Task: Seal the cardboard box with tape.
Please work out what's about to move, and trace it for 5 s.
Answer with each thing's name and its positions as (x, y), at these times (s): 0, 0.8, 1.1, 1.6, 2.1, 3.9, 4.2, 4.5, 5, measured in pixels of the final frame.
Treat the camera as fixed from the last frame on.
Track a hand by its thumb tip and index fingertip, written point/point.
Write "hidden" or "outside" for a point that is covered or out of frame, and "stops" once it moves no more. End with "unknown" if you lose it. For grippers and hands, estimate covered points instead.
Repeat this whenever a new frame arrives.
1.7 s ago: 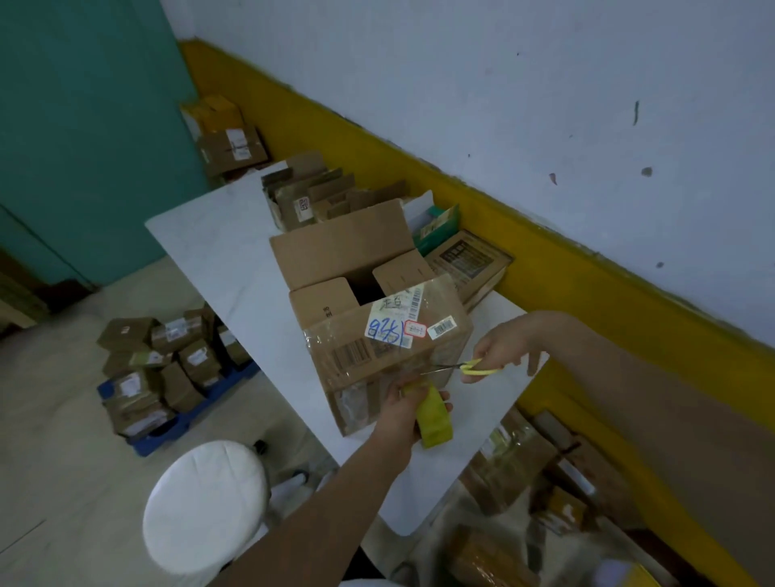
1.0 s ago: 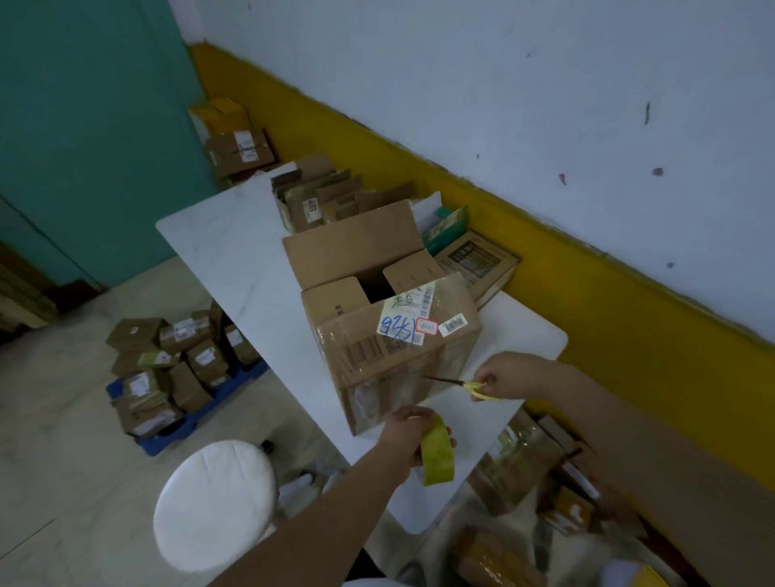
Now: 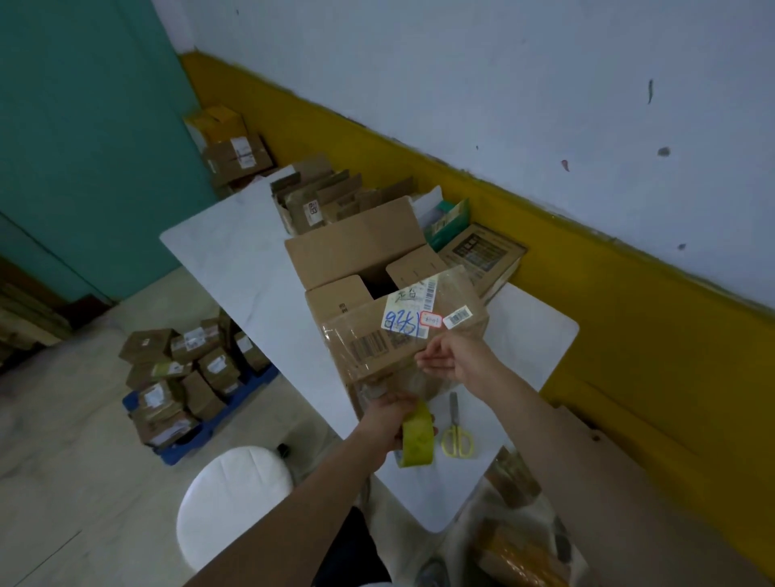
large cardboard box with shipping label: (392, 320) (399, 343) (395, 334) (379, 311) (370, 287) (370, 287) (367, 300) (372, 306) (375, 314)
yellow tape roll: (417, 437) (368, 321) (321, 295) (234, 255) (195, 245) (252, 363) stops
left hand: (419, 403)/(420, 401) (355, 276)/(376, 276) (296, 253)/(323, 252) (229, 229)/(240, 218) (190, 234)/(204, 217) unknown
right hand: (438, 361)/(426, 356) (418, 327)/(418, 290) (414, 308)/(412, 296) (363, 294)/(376, 296) (198, 201)/(204, 202) (227, 244)/(239, 232) (318, 198)/(323, 210) (411, 254)/(455, 227) (419, 278)/(440, 253)

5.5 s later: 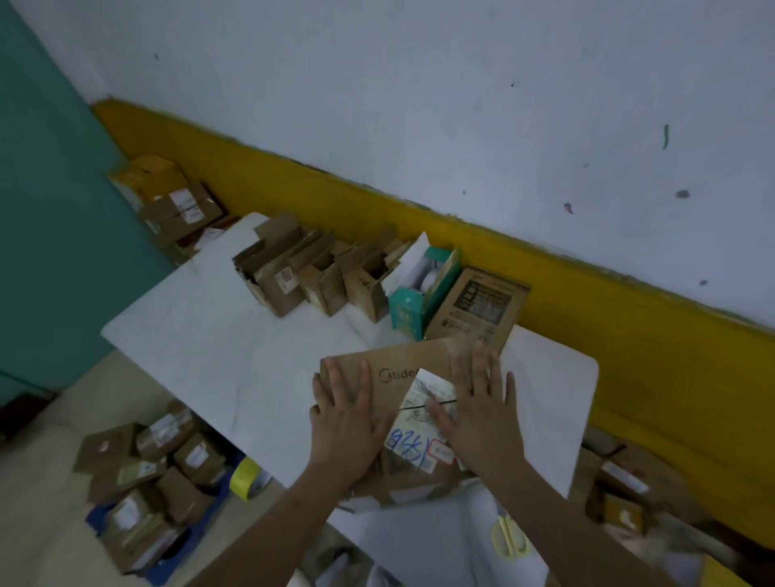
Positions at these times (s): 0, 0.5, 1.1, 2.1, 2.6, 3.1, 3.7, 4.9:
yellow tape roll: (249, 479) (249, 479) (249, 479) (203, 431) (345, 363) (447, 378) (449, 372) (463, 380)
left hand: (391, 405)/(359, 360) (388, 399)/(373, 359) (217, 451)/(205, 460) (214, 390)/(223, 394) (394, 354)/(392, 307) (442, 393)/(428, 364) (452, 373)/(435, 348) (457, 390)/(445, 353)
right hand: (432, 395)/(461, 354) (420, 386)/(429, 351) (229, 415)/(234, 417) (217, 383)/(212, 406) (409, 313)/(407, 325) (508, 371)/(502, 374) (516, 375)/(511, 376) (518, 390)/(515, 401)

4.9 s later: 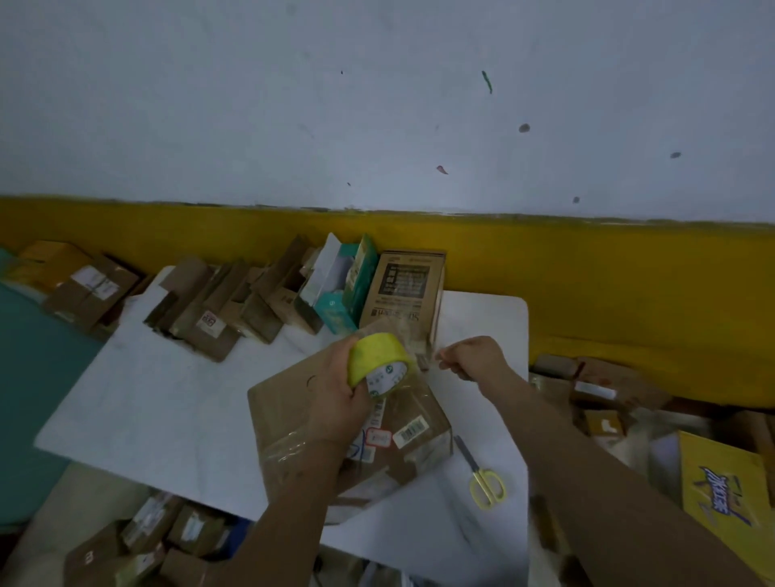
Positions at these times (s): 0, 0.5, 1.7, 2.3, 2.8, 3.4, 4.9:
large cardboard box with shipping label: (357, 430) (357, 430) (356, 419) (349, 423) (339, 417) (271, 416) (280, 391)
yellow tape roll: (378, 364) (377, 366) (215, 478) (230, 479) (241, 479) (248, 545) (295, 497)
yellow-handled scissors: (481, 477) (481, 477) (481, 477) (481, 477) (481, 477) (481, 477) (395, 458)
left hand: (371, 376)/(354, 344) (369, 378)/(353, 349) (252, 440)/(272, 389) (246, 467)/(271, 410) (259, 481)/(227, 409) (242, 495)/(269, 492) (298, 470)/(293, 457)
right hand: (442, 353)/(443, 364) (416, 337)/(423, 337) (394, 333)/(408, 349) (389, 339)/(405, 316) (245, 452)/(278, 376) (244, 495)/(194, 437) (388, 485)/(417, 467)

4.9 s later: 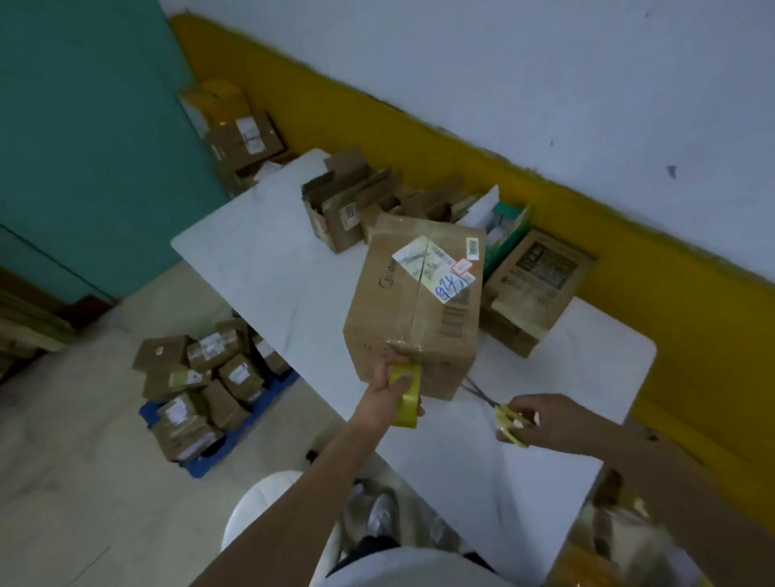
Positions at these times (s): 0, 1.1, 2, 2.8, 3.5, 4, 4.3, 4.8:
yellow tape roll: (404, 395) (403, 401) (401, 479) (417, 439) (430, 366) (411, 330) (415, 294) (350, 245)
yellow-handled scissors: (501, 414) (431, 372) (459, 459) (491, 433) stops
left hand: (409, 375)/(406, 363) (408, 370)/(400, 358) (427, 449)/(422, 442) (418, 433)/(423, 412) (439, 351)/(448, 327) (427, 317)/(443, 274) (448, 278)/(458, 236) (386, 227)/(341, 235)
right hand: (493, 432)/(519, 433) (425, 372)/(460, 382) (462, 470)/(463, 462) (499, 447)/(498, 451) (443, 333)/(451, 332) (439, 309)/(438, 304) (477, 272)/(477, 274) (519, 246)/(520, 246)

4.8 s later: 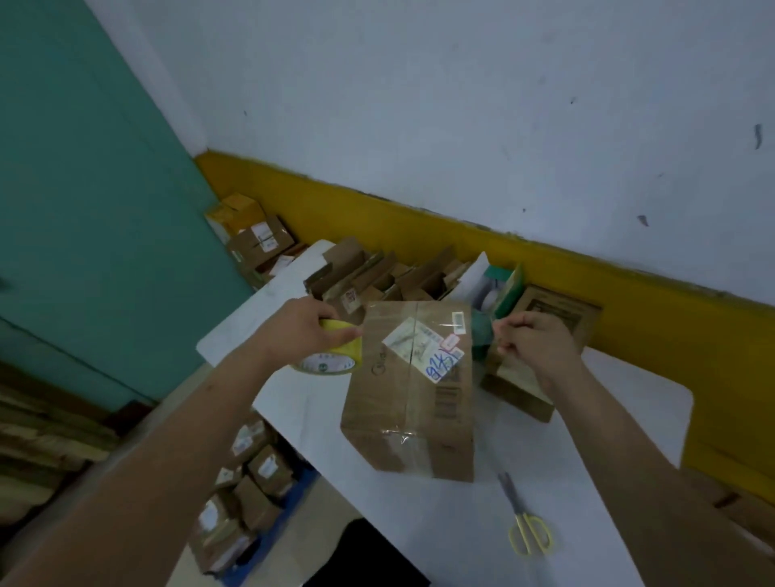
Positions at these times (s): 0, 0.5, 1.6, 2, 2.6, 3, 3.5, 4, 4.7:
large cardboard box with shipping label: (411, 387) (411, 387) (411, 387) (411, 387) (411, 387) (411, 387) (411, 387) (405, 359) (418, 360)
yellow tape roll: (329, 349) (336, 317) (328, 336) (329, 341) (334, 346) (340, 350) (341, 354) (339, 366) (339, 366)
left hand: (361, 327)/(321, 340) (360, 315)/(338, 315) (359, 330)/(328, 326) (362, 341)/(331, 339) (364, 346)/(333, 346) (365, 347)/(338, 353) (365, 347)/(349, 359) (370, 330)/(374, 304) (452, 445)/(470, 391)
right hand: (493, 323)/(493, 324) (474, 318)/(473, 319) (480, 344)/(475, 342) (482, 348)/(477, 345) (486, 337)/(481, 340) (482, 356)/(479, 359) (413, 331)/(459, 317) (485, 329)/(499, 320) (522, 561)/(536, 556)

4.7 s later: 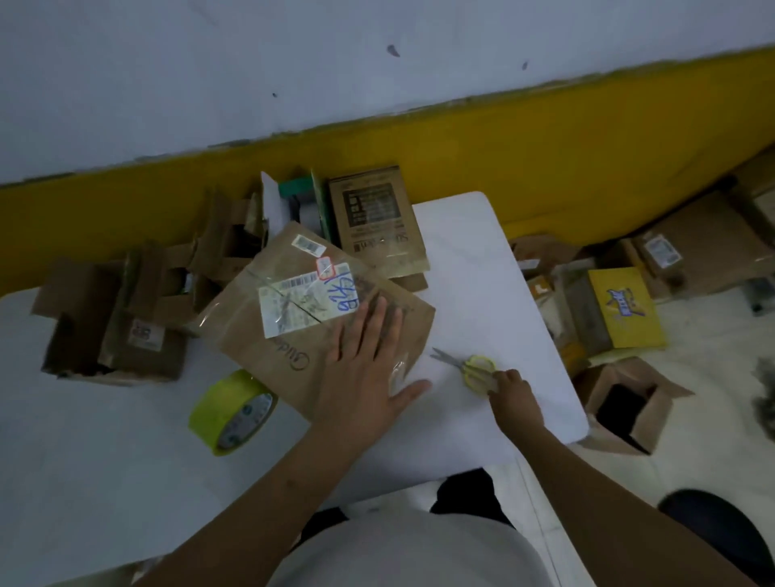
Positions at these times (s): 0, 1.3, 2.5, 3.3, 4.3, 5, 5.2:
large cardboard box with shipping label: (315, 327) (316, 343) (284, 354) (247, 437) (108, 405) stops
yellow tape roll: (232, 411) (183, 432) (35, 522) (35, 522) (111, 546) (76, 458) (143, 399)
yellow-handled scissors: (470, 369) (227, 304) (335, 309) (313, 319) (222, 443) (246, 265) (352, 280)
left hand: (419, 369)/(391, 310) (245, 380)/(245, 379) (219, 372)/(182, 318) (219, 379)/(138, 355) (224, 426)/(227, 423) (194, 374)/(200, 363) (241, 353)/(245, 322)
right hand: (495, 392)/(496, 380) (242, 314)/(260, 315) (333, 330)/(374, 307) (298, 324)/(349, 309) (205, 447)/(272, 453) (259, 261)/(260, 269) (360, 279)/(371, 293)

